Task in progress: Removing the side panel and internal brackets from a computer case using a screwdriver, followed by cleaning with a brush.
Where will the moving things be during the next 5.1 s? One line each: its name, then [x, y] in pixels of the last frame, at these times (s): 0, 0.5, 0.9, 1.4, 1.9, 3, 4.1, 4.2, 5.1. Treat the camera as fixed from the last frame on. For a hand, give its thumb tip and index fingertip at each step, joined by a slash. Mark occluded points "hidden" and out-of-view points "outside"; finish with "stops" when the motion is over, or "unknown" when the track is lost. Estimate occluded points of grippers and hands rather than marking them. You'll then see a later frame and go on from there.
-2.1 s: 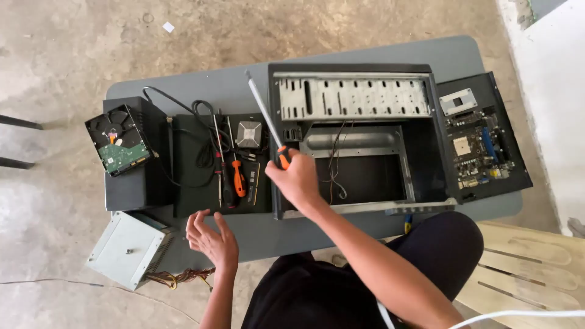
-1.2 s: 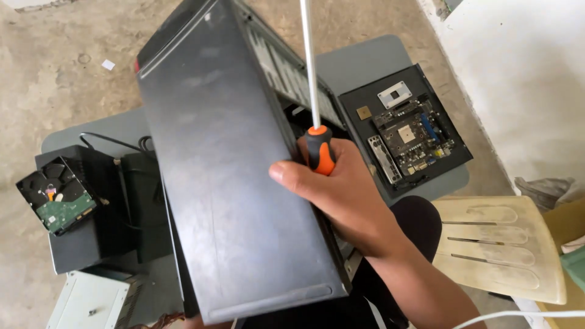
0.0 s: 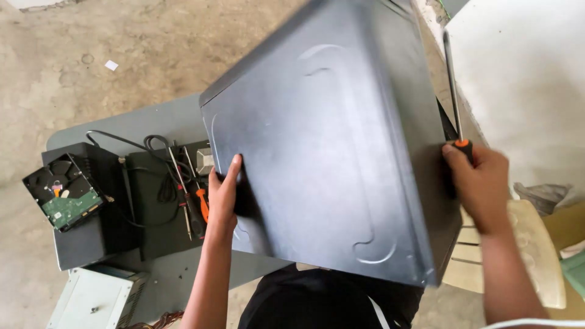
long screwdriver with orange and black handle: [457, 119] [398, 139] [396, 163] [389, 154] [411, 164] [411, 194] [423, 197] stops
black computer case: [343, 155] [309, 162] [307, 163] [309, 167] [307, 168] [308, 172] [313, 175] [311, 169] [312, 166]
black case side panel: [311, 151] [309, 165] [307, 164] [310, 168] [308, 170] [308, 175] [234, 129] [219, 126] [195, 147]
left hand: [237, 158]/[231, 160] [253, 175]/[205, 169] [254, 181]/[212, 161] [251, 193]/[223, 177] [243, 209]/[232, 215] [245, 211]/[241, 223] [168, 203]/[177, 198] [157, 205]/[169, 204] [190, 223]/[198, 212]
right hand: [448, 149]/[472, 173] [398, 172]/[395, 180] [385, 173]/[386, 174] [382, 172]/[380, 170] [391, 187]/[396, 186] [392, 208]/[404, 228] [412, 202]/[405, 218] [411, 202]/[403, 218] [409, 203]/[406, 225]

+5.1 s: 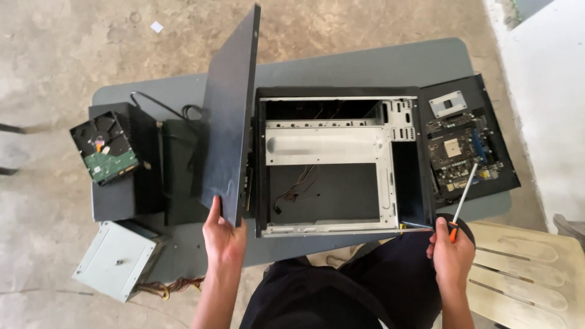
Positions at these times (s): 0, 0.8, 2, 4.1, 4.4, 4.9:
long screwdriver with orange and black handle: [458, 212] [452, 191] [419, 196] hidden outside [495, 265]
black computer case: [343, 162] [344, 163] [338, 161] [348, 160] [331, 161] [330, 161]
black case side panel: [230, 123] [238, 146] [174, 126] outside [536, 317] [467, 268]
left hand: [215, 198]/[224, 189] [221, 211]/[235, 205] [156, 217]/[171, 196] [349, 193]/[353, 175] [308, 185]/[302, 149] [304, 183]/[300, 160]
right hand: [442, 220]/[434, 242] [439, 207]/[432, 227] [408, 190]/[412, 213] outside [548, 323]/outside [476, 270]/[484, 278]

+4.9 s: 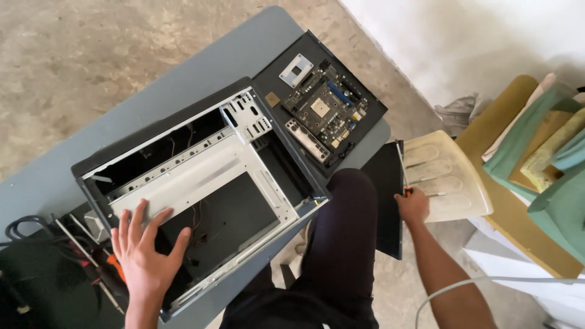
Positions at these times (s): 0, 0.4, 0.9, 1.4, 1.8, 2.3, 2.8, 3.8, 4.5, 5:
long screwdriver with orange and black handle: [406, 181] [415, 175] [417, 139] [274, 151] [271, 145] [272, 144] [273, 144] [272, 143] [276, 140] [270, 142]
left hand: [187, 231]/[170, 212] [185, 231]/[168, 213] [173, 221]/[158, 208] [133, 171]/[74, 162] [132, 174]/[76, 162] [130, 174]/[76, 161] [131, 174]/[76, 162] stops
right hand: [396, 193]/[404, 196] [408, 189]/[410, 193] [403, 159]/[402, 160] [278, 160]/[276, 159] [273, 155]/[273, 155] [275, 154]/[274, 154] [277, 153]/[275, 153] [278, 148]/[274, 151] [282, 141]/[273, 150] [278, 144]/[269, 150]

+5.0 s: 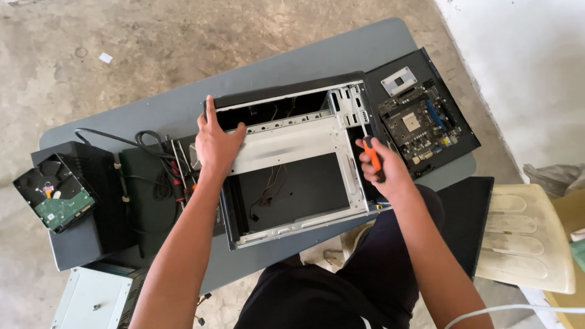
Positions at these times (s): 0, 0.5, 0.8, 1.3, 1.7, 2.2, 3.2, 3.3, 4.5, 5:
long screwdriver with orange and black handle: [365, 135] [370, 135] [372, 134] [373, 136] [371, 134] [371, 135] [374, 135] [374, 135] [376, 137] [378, 138]
left hand: [243, 127]/[209, 98] [243, 128]/[209, 98] [244, 127]/[209, 97] [238, 128]/[202, 92] [239, 126]/[198, 94] [235, 126]/[210, 102] [237, 126]/[220, 99] [237, 125]/[220, 99] [253, 125]/[237, 101] [253, 126]/[239, 102]
right hand: [372, 139]/[360, 142] [365, 146]/[371, 142] [372, 144]/[372, 142] [377, 146]/[374, 142] [376, 146]/[374, 141] [375, 145]/[373, 141] [378, 146]/[374, 144] [378, 145]/[374, 143] stops

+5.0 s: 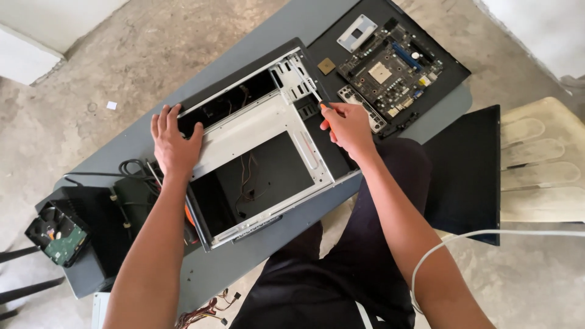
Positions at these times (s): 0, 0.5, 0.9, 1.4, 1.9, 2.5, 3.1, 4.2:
black computer case: [256, 144] [256, 145] [263, 145] [262, 145] [264, 149] [268, 146] [268, 146] [258, 149]
left hand: [200, 127]/[179, 108] [200, 127]/[180, 108] [200, 129]/[181, 107] [199, 130]/[181, 107] [199, 128]/[180, 105] [201, 128]/[181, 106] [200, 128]/[180, 106] [236, 141]/[231, 131]
right hand: [324, 109]/[323, 109] [323, 108]/[322, 109] [333, 97]/[325, 106] [315, 108]/[321, 106] [317, 109]/[322, 115] [316, 108]/[328, 109] [333, 101]/[328, 111] [334, 100]/[329, 110]

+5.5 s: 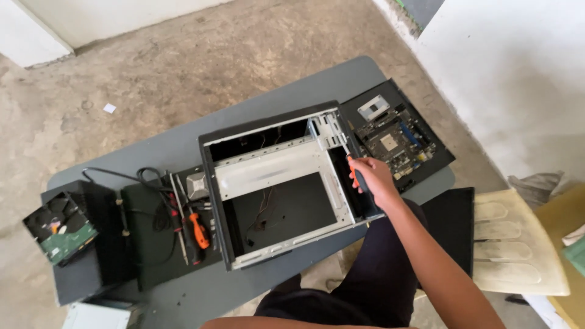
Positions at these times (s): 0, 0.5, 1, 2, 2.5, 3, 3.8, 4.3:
right hand: [348, 160]/[352, 163] [349, 162]/[353, 165] [350, 162]/[345, 166] [345, 159]/[350, 162] [337, 165]/[349, 163] [340, 159]/[347, 165] [336, 162]/[346, 166] [342, 161]/[345, 169]

